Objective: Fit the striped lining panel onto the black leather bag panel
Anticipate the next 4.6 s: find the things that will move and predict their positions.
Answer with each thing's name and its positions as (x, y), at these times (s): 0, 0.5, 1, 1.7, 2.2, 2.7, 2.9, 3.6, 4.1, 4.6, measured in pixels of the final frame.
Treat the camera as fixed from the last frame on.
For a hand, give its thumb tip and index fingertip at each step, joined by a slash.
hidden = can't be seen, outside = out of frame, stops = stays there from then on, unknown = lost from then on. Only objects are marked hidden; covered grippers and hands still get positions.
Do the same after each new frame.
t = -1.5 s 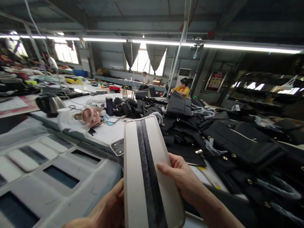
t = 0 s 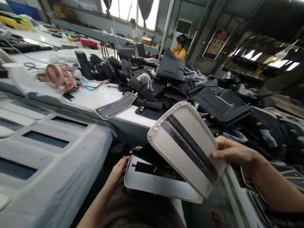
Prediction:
cream lining panel with dark stripe: (188, 147) (175, 164) (164, 171) (164, 170) (165, 170) (166, 170) stops
black leather bag body: (154, 177) (147, 183) (160, 196) (163, 188) (165, 195) (164, 198) (164, 198) (162, 201) (162, 205) (165, 200)
left hand: (127, 156)/(131, 158) (134, 154)/(139, 161) (133, 154)/(138, 160) (132, 152)/(137, 160) (129, 157)/(137, 158) (128, 161)/(133, 157) (129, 162)/(131, 157) (134, 160)/(136, 157) (132, 162)/(134, 159) (131, 161)/(134, 157)
right hand: (213, 157)/(205, 158) (191, 164)/(188, 168) (172, 165)/(169, 161) (141, 176)/(136, 159) (136, 177)/(132, 161) (133, 175)/(131, 160) (135, 175)/(132, 160) (137, 175)/(136, 155) (136, 179)/(135, 158) (136, 176)/(133, 157)

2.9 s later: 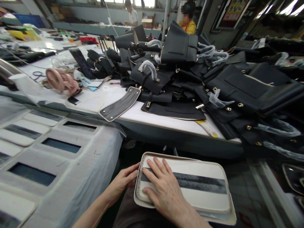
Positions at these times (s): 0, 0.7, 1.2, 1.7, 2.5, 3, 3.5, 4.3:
cream lining panel with dark stripe: (184, 182) (186, 181) (185, 183) (186, 182) (180, 183) (178, 180) (177, 180) (184, 181)
black leather bag body: (183, 204) (185, 195) (183, 195) (180, 198) (137, 179) hidden hidden (184, 193)
left hand: (139, 171)/(141, 162) (144, 170)/(147, 163) (142, 172)/(145, 165) (141, 170)/(144, 163) (141, 161)/(150, 166) unknown
right hand: (146, 189)/(141, 170) (149, 187)/(146, 164) (148, 192)/(145, 167) (148, 189)/(142, 167) (148, 187)/(139, 172) (148, 187)/(138, 172) (144, 189)/(138, 172) (171, 165)/(165, 155)

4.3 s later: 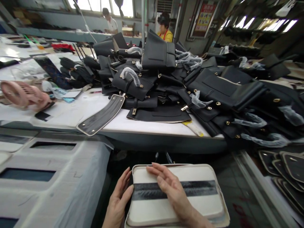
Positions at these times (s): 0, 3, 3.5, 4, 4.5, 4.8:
black leather bag body: (173, 212) hidden (179, 167) (182, 167) stops
left hand: (131, 184)/(129, 169) (222, 209)/(219, 189) (220, 208)/(220, 193) (221, 211)/(230, 205) (217, 211)/(228, 212) (221, 206)/(225, 207)

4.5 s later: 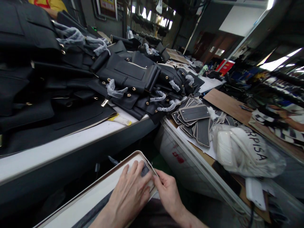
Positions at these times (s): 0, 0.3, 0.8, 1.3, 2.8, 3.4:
cream lining panel with dark stripe: (102, 205) (103, 206) (104, 203) (120, 192) (122, 190) (121, 193)
black leather bag body: (105, 174) (105, 173) (107, 171) (102, 169) (105, 166) (107, 169)
left hand: (144, 185)/(152, 177) (145, 179)/(149, 176) (143, 190)/(152, 179) (139, 156)/(146, 156) (142, 169)/(150, 167) (136, 173)/(149, 167)
right hand: (152, 174)/(148, 167) (151, 174)/(147, 171) (152, 173)/(148, 170) (154, 175)/(150, 167) (154, 181)/(148, 165) (152, 170)/(149, 170)

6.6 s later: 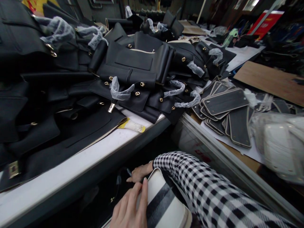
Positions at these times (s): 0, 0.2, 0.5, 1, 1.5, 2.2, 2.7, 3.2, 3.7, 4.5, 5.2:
cream lining panel with dark stripe: hidden hidden hidden (146, 217) outside outside outside outside outside outside outside
black leather bag body: hidden (117, 196) (117, 196) (112, 201) (113, 223) outside outside outside outside outside outside

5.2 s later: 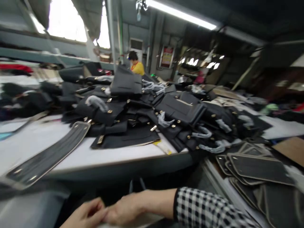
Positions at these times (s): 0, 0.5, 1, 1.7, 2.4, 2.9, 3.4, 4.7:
cream lining panel with dark stripe: (128, 225) (138, 224) (147, 223) outside outside outside outside outside
black leather bag body: (140, 212) (140, 205) (140, 198) (138, 206) (139, 205) (146, 201) (143, 200) outside

